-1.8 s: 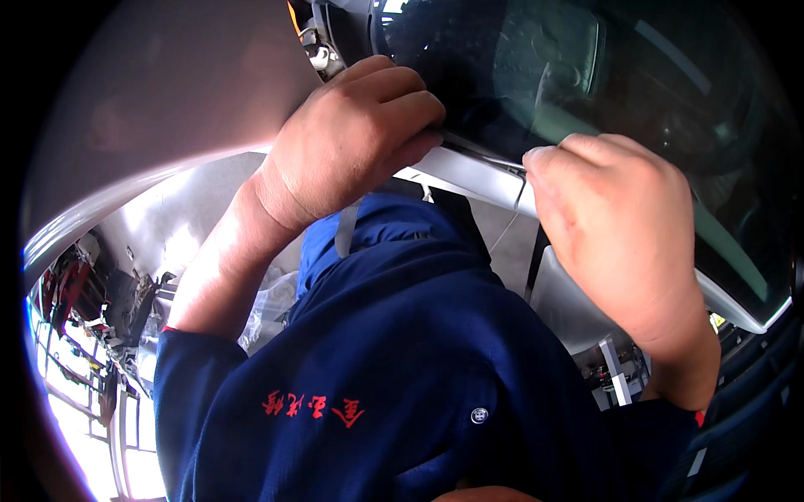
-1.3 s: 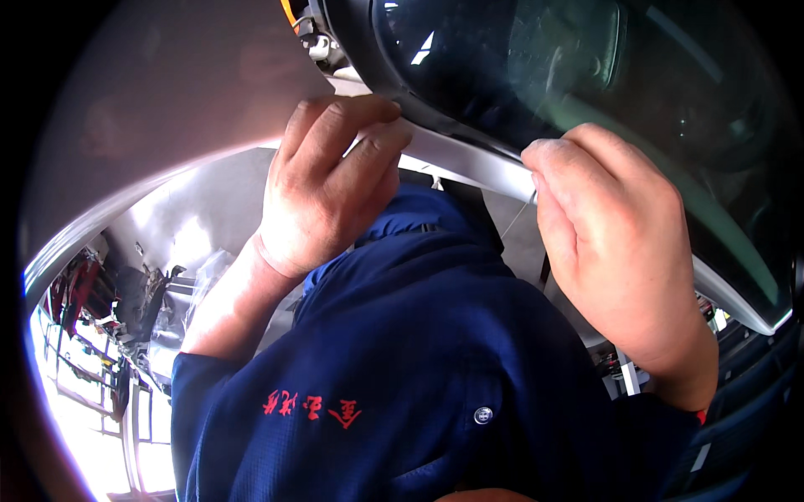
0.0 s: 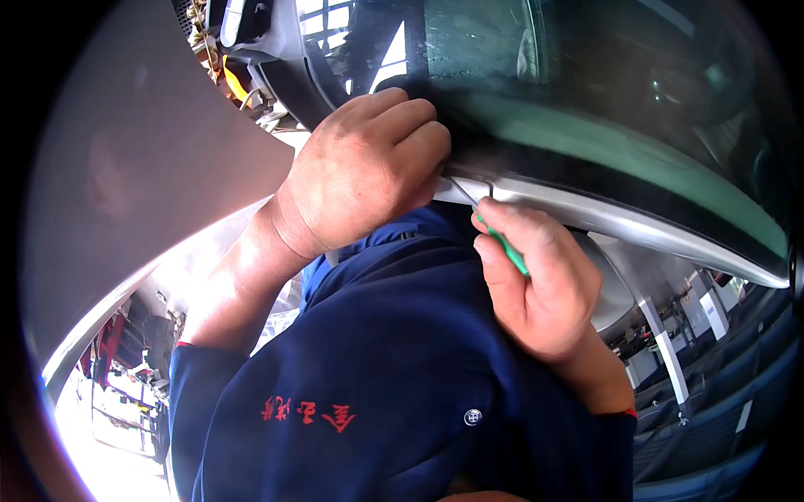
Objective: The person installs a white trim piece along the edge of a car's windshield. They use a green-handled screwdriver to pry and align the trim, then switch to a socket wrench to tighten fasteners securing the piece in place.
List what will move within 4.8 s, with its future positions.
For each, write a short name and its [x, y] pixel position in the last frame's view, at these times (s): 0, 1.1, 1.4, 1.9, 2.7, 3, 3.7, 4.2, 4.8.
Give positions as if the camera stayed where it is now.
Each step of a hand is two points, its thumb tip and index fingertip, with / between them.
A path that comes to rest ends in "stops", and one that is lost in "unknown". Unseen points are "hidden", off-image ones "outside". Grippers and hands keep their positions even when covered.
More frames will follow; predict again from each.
green-handled screwdriver: [487, 223] [514, 229] [518, 232] [527, 243] [521, 242] [521, 240] [527, 245] [520, 247] [533, 206]
black plastic corner trim piece: [452, 168] [460, 161] [475, 165] [478, 171] [472, 171] [472, 173] [441, 172] [444, 175] [438, 162]
left hand: [421, 161]/[428, 150] [434, 152]/[435, 140] [432, 146]/[437, 142] [445, 159]/[460, 146] [437, 163]/[455, 145] [437, 163]/[452, 148] [422, 171]/[424, 143] [403, 172]/[423, 149] [408, 157]/[415, 142]
right hand: [477, 238]/[484, 200] [488, 236]/[498, 168] [492, 242]/[490, 178] [503, 249]/[501, 183] [493, 246]/[502, 180] [493, 244]/[495, 179] [500, 249]/[496, 173] [489, 252]/[500, 177] [509, 192]/[506, 127]

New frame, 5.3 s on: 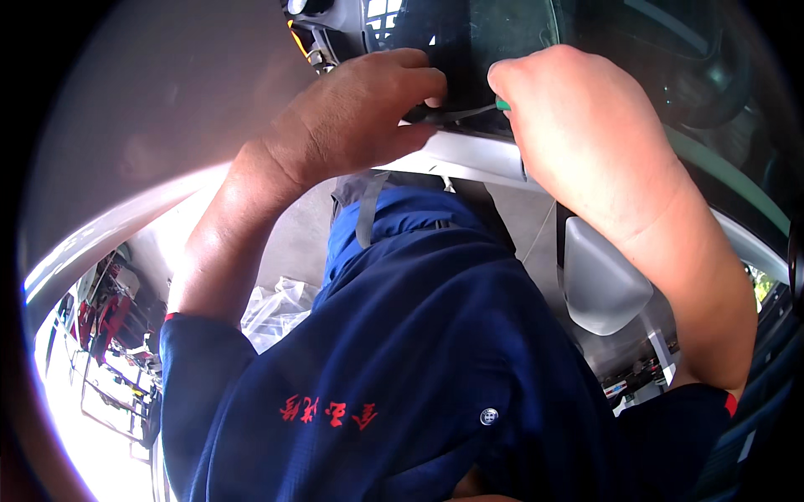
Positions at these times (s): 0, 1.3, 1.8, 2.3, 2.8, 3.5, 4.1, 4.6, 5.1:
green-handled screwdriver: [499, 105] [625, 155] [547, 160] [475, 159] [476, 156] [472, 157] [466, 152] stops
black plastic corner trim piece: [440, 117] hidden [436, 111] [421, 112] [422, 114] [398, 112] [412, 114] [409, 112] [405, 103]
left hand: [432, 111]/[439, 94] [467, 116]/[460, 116] [459, 100]/[437, 83] [477, 89]/[432, 83] [476, 103]/[449, 83] [434, 122]/[419, 102] [447, 108]/[423, 98] [441, 99]/[428, 93] [455, 82]/[439, 76]
right hand: [523, 101]/[529, 98] [590, 118]/[568, 130] [538, 169]/[525, 141] [480, 162]/[469, 135] [472, 155]/[458, 133] [460, 155]/[452, 133] [452, 146]/[452, 131] [452, 153]/[450, 137] [452, 154]/[450, 138]

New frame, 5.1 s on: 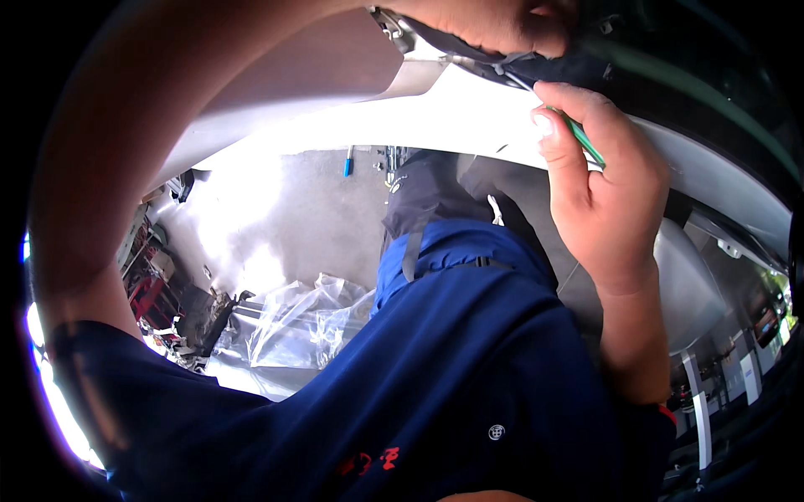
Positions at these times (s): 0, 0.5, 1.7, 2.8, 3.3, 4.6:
green-handled screwdriver: [560, 117] [608, 127] [652, 171] [659, 206] [633, 183] [651, 224]
black plastic corner trim piece: [484, 58] [497, 55] [489, 55] [579, 51] [518, 52] [571, 54]
left hand: [545, 36]/[523, 31] [552, 38]/[517, 37] [548, 35]/[507, 36] [560, 51]/[529, 43] [541, 41]/[516, 47] [543, 61]/[525, 44]
right hand: [546, 118]/[547, 96] [600, 119]/[595, 100] [625, 147]/[626, 145] [651, 197]/[657, 187] [623, 175]/[631, 171] [640, 233]/[648, 204]

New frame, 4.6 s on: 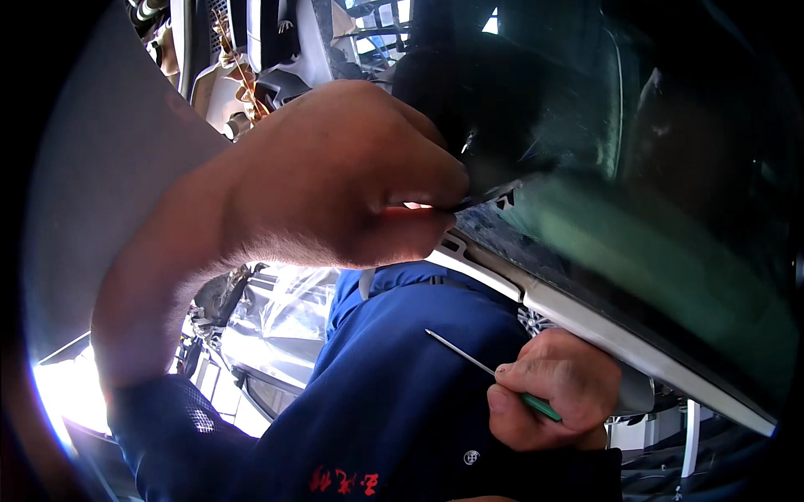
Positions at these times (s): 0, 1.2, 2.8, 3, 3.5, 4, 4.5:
green-handled screwdriver: [505, 380] [483, 408] [422, 212] [409, 185] [405, 165] stops
black plastic corner trim piece: [477, 198] [453, 208] hidden hidden hidden hidden hidden
ratchet wrench with dark green handle: hidden hidden [401, 198] [401, 198] [401, 198] [402, 194] [408, 166]
left hand: [434, 218]/[415, 202] [460, 184]/[452, 166] [369, 273]/[370, 271] [369, 272]/[369, 268] [352, 273]/[354, 270] [355, 273]/[356, 270] [359, 269]/[362, 268]
right hand: [495, 382]/[501, 371] [486, 396]/[492, 397] [417, 212]/[420, 212] [407, 184]/[413, 182] [399, 184]/[405, 181] [402, 192]/[407, 189] [409, 156]/[414, 162]

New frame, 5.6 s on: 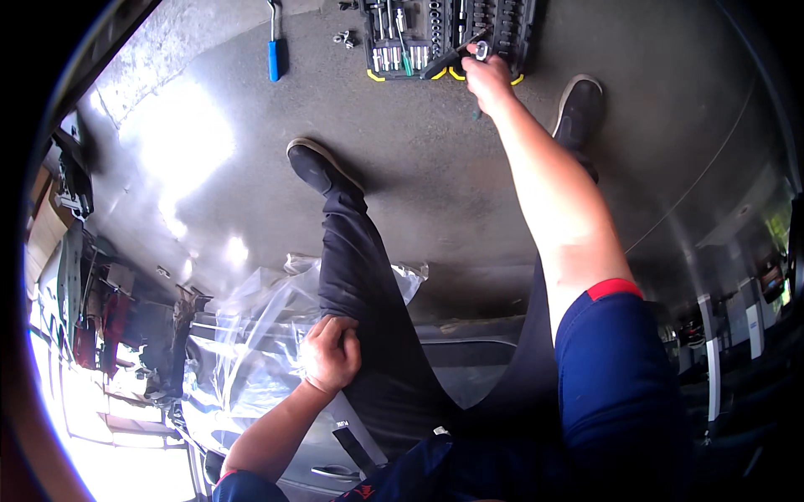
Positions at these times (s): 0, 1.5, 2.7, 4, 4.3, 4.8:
ratchet wrench with dark green handle: [481, 75] [498, 93] hidden hidden hidden hidden
right hand: [465, 57]/[466, 45] [480, 57]/[476, 72] unknown

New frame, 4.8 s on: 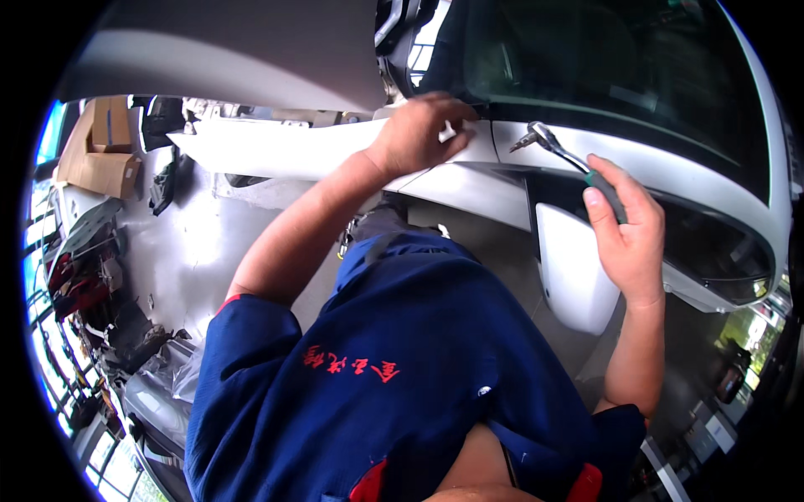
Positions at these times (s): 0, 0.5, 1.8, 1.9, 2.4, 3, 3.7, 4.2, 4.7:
black plastic corner trim piece: [455, 114] [463, 98] [445, 104] [447, 104] [447, 101] [441, 107] [448, 117] [441, 139] [434, 141]
ratchet wrench with dark green handle: [578, 164] [559, 79] [475, 82] [477, 83] [473, 76] [437, 66] [384, 77] [379, 82] [395, 76]
small metal socket bit: [518, 146] [506, 89] [447, 91] [448, 91] [447, 85] hidden hidden hidden hidden
left hand: [471, 132]/[474, 118] [451, 106]/[452, 101] [439, 114]/[446, 102] [438, 112]/[445, 102] [431, 110]/[439, 100] [429, 115]/[440, 102] [427, 120]/[432, 102] [393, 129]/[416, 110] [404, 137]/[425, 115]
right hand: [592, 186]/[594, 156] [576, 90]/[564, 67] [495, 93]/[478, 75] [495, 94]/[479, 76] [492, 93]/[483, 74] [442, 71]/[458, 76] [386, 89]/[395, 88] [403, 87]/[405, 88] [430, 78]/[426, 80]

